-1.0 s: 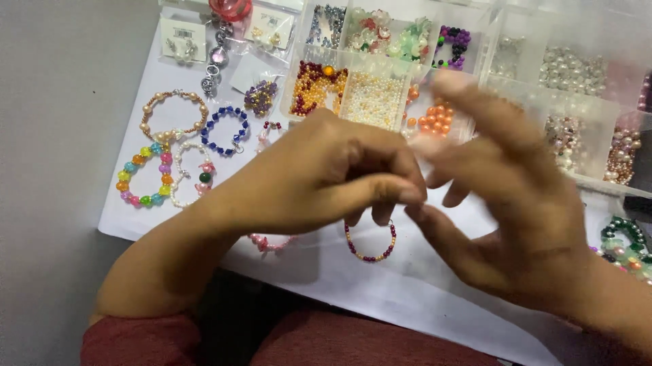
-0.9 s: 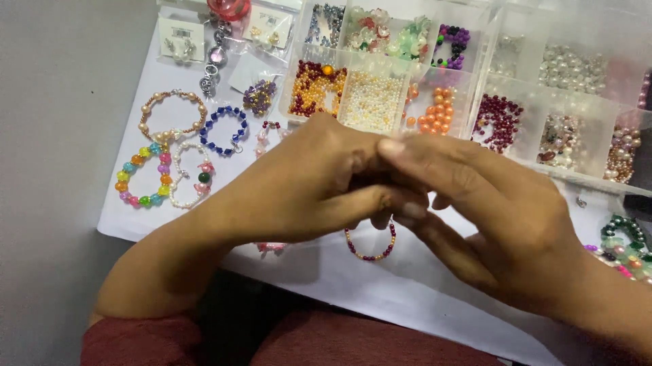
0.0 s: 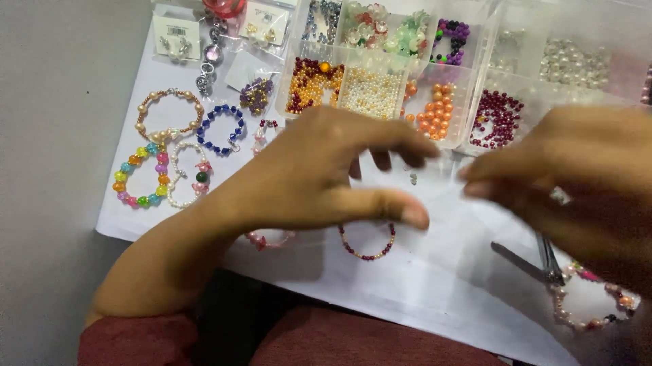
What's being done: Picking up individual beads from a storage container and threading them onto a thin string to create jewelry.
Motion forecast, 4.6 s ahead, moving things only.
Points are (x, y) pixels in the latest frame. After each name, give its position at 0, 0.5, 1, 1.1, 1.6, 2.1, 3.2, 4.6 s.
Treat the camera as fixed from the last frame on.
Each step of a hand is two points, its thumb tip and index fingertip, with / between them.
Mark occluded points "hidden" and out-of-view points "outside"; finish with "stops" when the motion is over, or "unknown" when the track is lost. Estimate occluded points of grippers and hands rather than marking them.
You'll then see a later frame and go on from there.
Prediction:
thin clear beading string: (450, 185) (439, 193) (419, 199) (420, 200) (412, 198) (418, 197) (397, 201) (392, 200)
left hand: (422, 230)/(435, 169) (409, 232)/(406, 225) (420, 225)/(431, 194) (420, 221)/(423, 201) (411, 214)/(413, 200) (412, 210)/(405, 206) (288, 81)/(291, 82) (280, 73)/(299, 88)
right hand: (473, 187)/(466, 170) (473, 172)/(478, 152) (439, 190)/(430, 195) (445, 196)/(426, 192) (425, 196)/(426, 190) (437, 194)/(434, 186) (401, 202)/(399, 201) (395, 203)/(395, 202)

